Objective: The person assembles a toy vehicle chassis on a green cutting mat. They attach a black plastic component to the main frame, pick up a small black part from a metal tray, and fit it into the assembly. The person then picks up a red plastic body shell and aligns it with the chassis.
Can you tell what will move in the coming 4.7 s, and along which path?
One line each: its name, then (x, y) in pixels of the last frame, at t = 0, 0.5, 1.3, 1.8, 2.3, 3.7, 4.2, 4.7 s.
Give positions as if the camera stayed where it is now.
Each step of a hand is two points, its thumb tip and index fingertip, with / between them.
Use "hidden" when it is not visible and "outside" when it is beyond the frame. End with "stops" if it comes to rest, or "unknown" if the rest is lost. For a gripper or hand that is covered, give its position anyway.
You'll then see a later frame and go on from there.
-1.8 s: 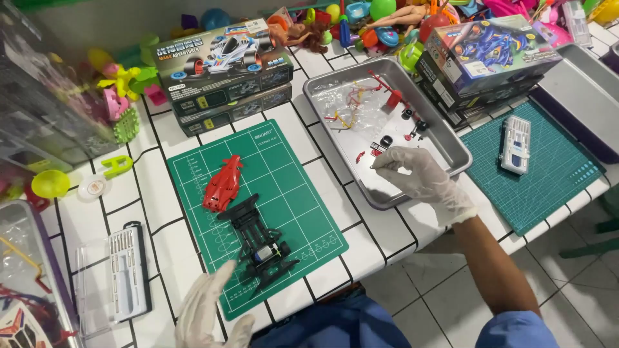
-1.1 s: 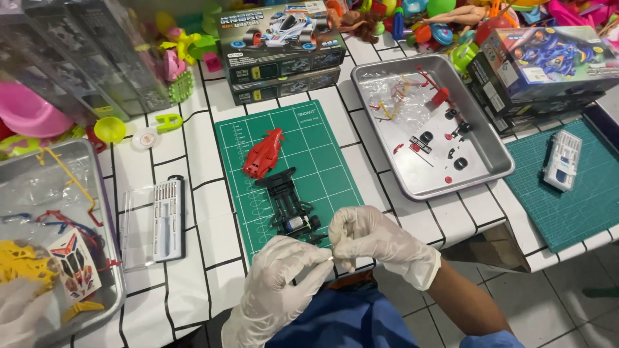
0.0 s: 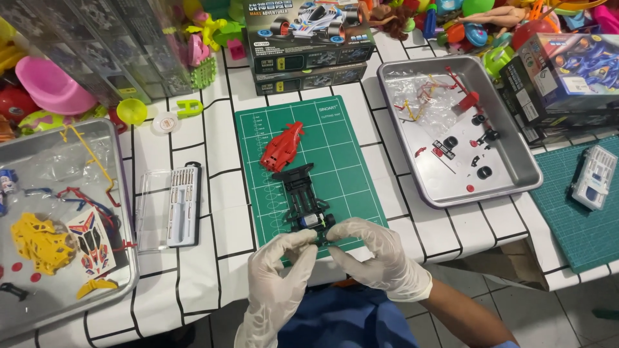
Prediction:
left hand: (313, 249)/(315, 234) (316, 246)/(315, 245) (318, 250)/(317, 241) (326, 250)/(317, 233) (320, 249)/(320, 237) (288, 201)/(285, 184) (288, 204)/(284, 197) (292, 195)/(282, 190)
right hand: (332, 244)/(360, 227) (325, 245)/(333, 228) (329, 245)/(339, 227) (333, 252)/(334, 244) (327, 239)/(334, 233) (297, 184)/(297, 177) (301, 187)/(295, 180) (301, 186)/(296, 177)

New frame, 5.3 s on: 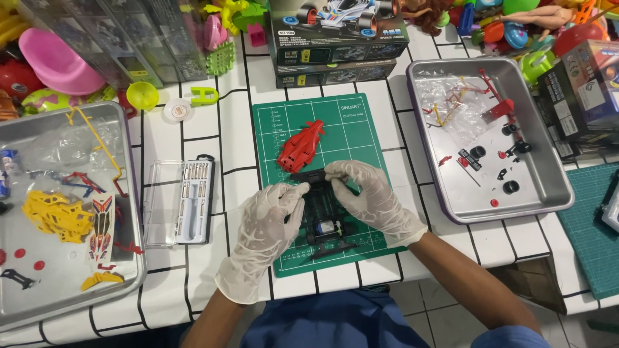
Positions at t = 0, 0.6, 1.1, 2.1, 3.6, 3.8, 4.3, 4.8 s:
tiny black plastic part: hidden hidden hidden hidden (303, 240) (279, 238) (311, 251) (360, 246)
left hand: (301, 199)/(303, 192) (300, 191)/(304, 198) (298, 192)/(300, 189) (300, 201)/(308, 174) (296, 245)/(297, 242) (273, 243)/(276, 242) (310, 253)/(302, 251) (356, 247)/(347, 235)
right hand: (331, 178)/(324, 172) (357, 160)/(351, 153) (505, 173)/(506, 167) (525, 183)/(518, 165) (313, 241)/(316, 229) (315, 233)/(309, 222) (316, 250)/(319, 244) (361, 246)/(368, 242)

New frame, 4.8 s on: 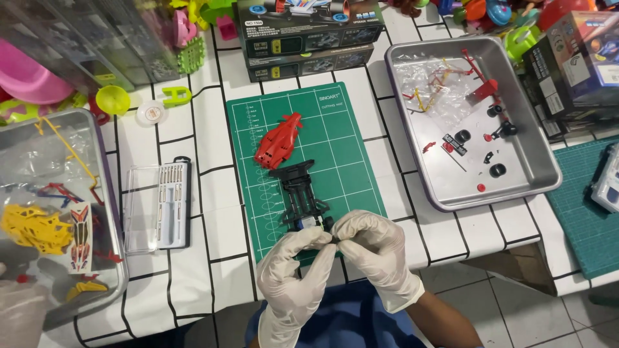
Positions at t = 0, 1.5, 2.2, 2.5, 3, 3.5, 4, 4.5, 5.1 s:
tiny black plastic part: (336, 242) (319, 172) (293, 172) hidden hidden hidden hidden hidden hidden
left hand: (331, 243)/(319, 232) (281, 205)/(275, 188) (279, 194)/(278, 179) (276, 193)/(261, 150) (281, 190)/(273, 161) (280, 175)/(279, 173) (277, 172)/(274, 173) stops
right hand: (339, 241)/(345, 237) (323, 174)/(323, 161) (297, 175)/(295, 168) (297, 176)/(296, 172) (297, 179)/(295, 172) (316, 151)/(319, 134) (298, 177)/(304, 148) (297, 172)/(300, 147) (297, 174)/(301, 160)

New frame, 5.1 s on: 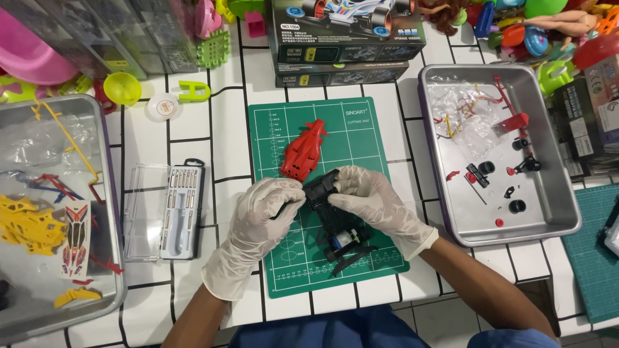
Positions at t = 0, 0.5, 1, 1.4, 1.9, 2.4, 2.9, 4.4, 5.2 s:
left hand: (303, 195)/(303, 196) (300, 194)/(302, 194) (300, 195)/(300, 195) (301, 196)/(297, 185) (307, 212)/(314, 206) (311, 215)/(313, 207) (307, 212)/(310, 208) (311, 211)/(319, 199) (311, 215)/(314, 198)
right hand: (322, 197)/(326, 182) (323, 202)/(325, 183) (326, 200)/(328, 177) (327, 201)/(325, 190) (326, 200)/(326, 190) (329, 196)/(327, 185) (339, 194)/(337, 177) (333, 198)/(338, 179) (358, 193)/(355, 185)

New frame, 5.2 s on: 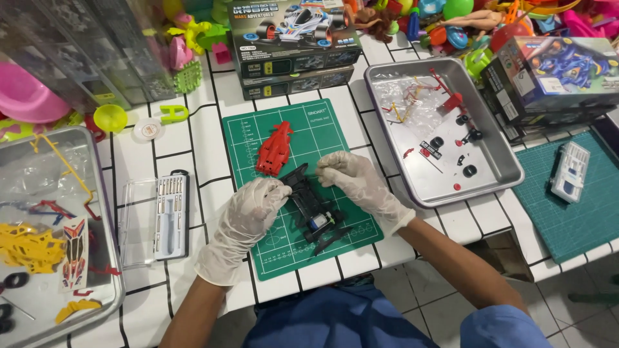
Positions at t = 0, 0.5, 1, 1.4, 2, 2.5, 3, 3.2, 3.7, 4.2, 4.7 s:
flat black plastic strip with white lettering: (430, 150) (430, 150) (430, 150) (430, 150) (432, 151) (431, 155) (354, 177) (325, 185) (323, 194) (308, 192) (299, 188)
left hand: (284, 195)/(285, 182) (287, 195)/(291, 190) (289, 196)/(293, 191) (291, 197)/(294, 188) (291, 196)/(293, 189) (291, 198)/(288, 191) (289, 195)/(287, 191) (288, 196)/(285, 192) (311, 211)/(301, 183) (311, 204)/(308, 204) (293, 203)/(288, 187)
right hand: (323, 171)/(319, 166) (480, 152)/(478, 141) (489, 160)/(484, 149) (468, 166)/(457, 156) (446, 155)/(442, 153) (429, 167)/(430, 149) (341, 188)/(332, 175) (333, 188)/(331, 172) (335, 196)/(328, 190) (321, 206)/(312, 186) (310, 188)/(298, 174)

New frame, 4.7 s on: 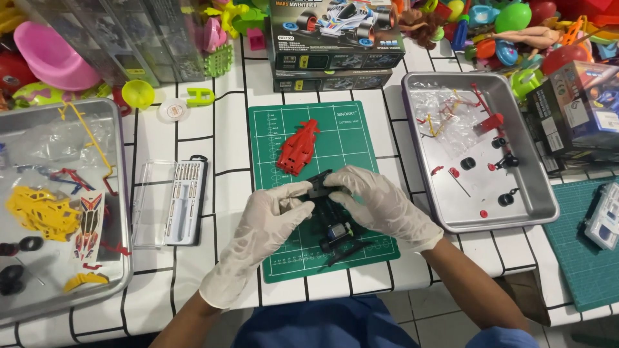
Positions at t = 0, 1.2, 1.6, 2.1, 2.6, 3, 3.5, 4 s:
flat black plastic strip with white lettering: (319, 191) (333, 171) (331, 174) (323, 187) (319, 189) (313, 193) stops
left hand: (314, 209)/(309, 190) (311, 198)/(293, 194) (314, 209)/(302, 193) (313, 199)/(321, 202) (304, 196)/(297, 188) (306, 217)/(292, 207) (309, 216)/(292, 207) (305, 211)/(294, 198)
right hand: (332, 195)/(322, 180) (338, 175)/(335, 173) (338, 178)/(334, 176) (331, 193)/(328, 169) (335, 190)/(331, 179) (332, 197)/(325, 189) (332, 196)/(321, 187) (330, 193)/(321, 183)

